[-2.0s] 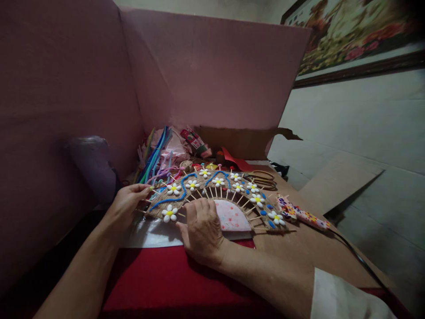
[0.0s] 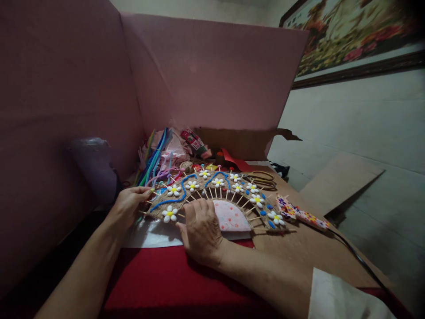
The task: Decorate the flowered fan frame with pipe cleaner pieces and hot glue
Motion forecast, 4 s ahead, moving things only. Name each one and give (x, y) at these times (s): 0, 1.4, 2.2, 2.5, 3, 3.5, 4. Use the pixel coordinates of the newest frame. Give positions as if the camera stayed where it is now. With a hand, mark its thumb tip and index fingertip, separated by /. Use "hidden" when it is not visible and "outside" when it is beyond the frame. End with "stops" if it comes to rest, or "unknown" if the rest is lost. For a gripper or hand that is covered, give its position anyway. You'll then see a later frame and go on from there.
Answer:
flowered fan frame: (216, 197) (217, 197) (210, 194) (209, 198) (209, 197) (208, 197) (214, 200)
patterned hot glue gun: (300, 214) (300, 214) (300, 214) (293, 207) (295, 208) (296, 205) (285, 201)
left hand: (156, 195)/(155, 191) (147, 187)/(147, 185) (202, 201)/(206, 201) (219, 238)/(226, 217) (212, 229)/(221, 209) (206, 226)/(222, 208) (202, 228)/(223, 211)
right hand: (178, 224)/(183, 213) (179, 224)/(184, 212) (213, 205)/(210, 197) (293, 196)/(288, 188) (298, 215)/(289, 196) (298, 208)/(294, 190) (287, 205)/(282, 187)

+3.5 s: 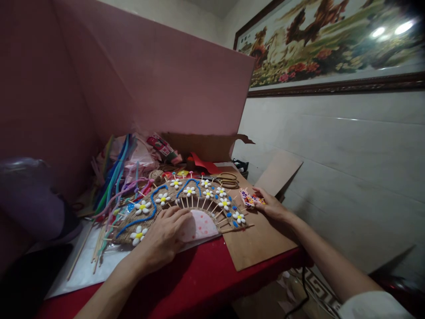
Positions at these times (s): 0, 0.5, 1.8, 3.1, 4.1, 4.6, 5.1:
flowered fan frame: (182, 207) (188, 210) (198, 212) stops
left hand: (182, 237)/(196, 217) (179, 241)/(198, 220) (142, 200)/(150, 203) (95, 219)/(101, 217) (134, 202)/(136, 201) (132, 201)/(134, 200) (131, 178)/(125, 180)
right hand: (255, 203)/(251, 189) (247, 201)/(243, 186) (143, 306)/(165, 287) (138, 302)/(151, 285) (137, 302)/(149, 285) (138, 301)/(149, 284) (139, 299)/(150, 286)

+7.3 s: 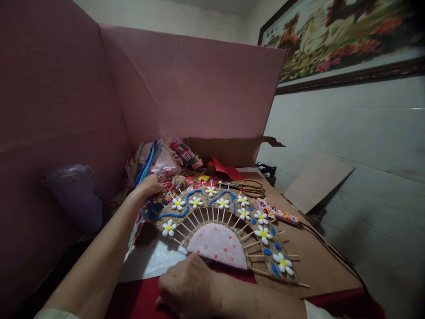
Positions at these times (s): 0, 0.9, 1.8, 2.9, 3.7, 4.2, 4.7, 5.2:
red pipe cleaner: (167, 187) (220, 208) (237, 223) (229, 240) (230, 233) (222, 238) (229, 230) (228, 230)
left hand: (163, 190)/(160, 190) (198, 217)/(192, 214) (202, 219)/(202, 226) (199, 218)/(203, 221) (199, 210)/(197, 216) (199, 218)/(204, 223) (198, 211)/(198, 217) (199, 212)/(201, 212)
right hand: (157, 308)/(169, 292) (202, 221)/(201, 212) (205, 211)/(204, 215) (206, 216)/(203, 218) (202, 216)/(199, 217) (207, 215)/(202, 217) (204, 216)/(200, 218) (207, 215)/(203, 217)

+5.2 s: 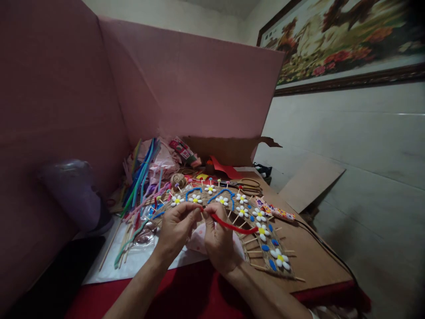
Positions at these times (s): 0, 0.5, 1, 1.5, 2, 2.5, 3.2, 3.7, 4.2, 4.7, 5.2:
red pipe cleaner: (228, 226) (224, 236) (227, 228) (226, 233) (224, 237) (225, 232) (220, 217) (220, 216) (216, 216) stops
left hand: (200, 209)/(201, 209) (200, 207)/(198, 213) (200, 213)/(203, 212) (200, 210)/(202, 214) (201, 209)/(202, 212) (200, 209)/(201, 212) (199, 214)/(203, 218) (198, 205)/(196, 211) (199, 208)/(199, 208) (200, 208)/(199, 213) (203, 212)/(203, 212)

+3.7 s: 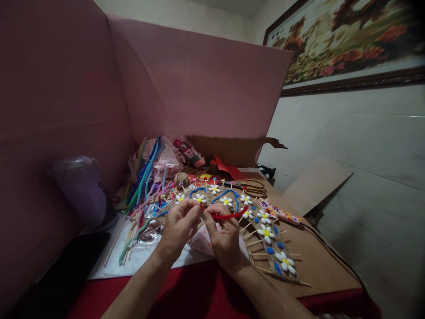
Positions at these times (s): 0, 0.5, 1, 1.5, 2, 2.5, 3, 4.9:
red pipe cleaner: (226, 216) (221, 216) (221, 214) (220, 215) (221, 214) (220, 227) (220, 217) (219, 219)
left hand: (203, 205)/(201, 210) (204, 207)/(204, 207) (205, 207)/(204, 212) (208, 211)/(208, 211) (206, 213)/(209, 215) (207, 207)/(203, 210) (204, 214)/(208, 220) (206, 208)/(202, 214)

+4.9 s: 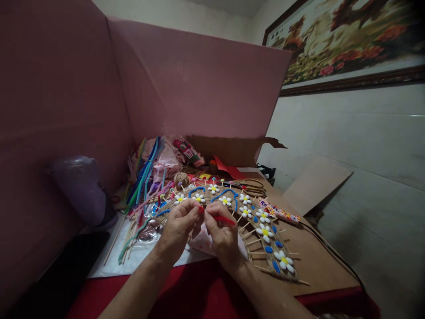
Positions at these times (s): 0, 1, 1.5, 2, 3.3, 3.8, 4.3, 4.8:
red pipe cleaner: (218, 218) (208, 221) (198, 210) (199, 209) (189, 220) (189, 219) (195, 213) (206, 203)
left hand: (204, 207)/(200, 213) (201, 205)/(198, 209) (194, 208)/(196, 210) (198, 207)/(200, 210) (195, 180)/(196, 178) (196, 180)/(195, 179) (197, 174)/(197, 173) (205, 197)/(207, 199)

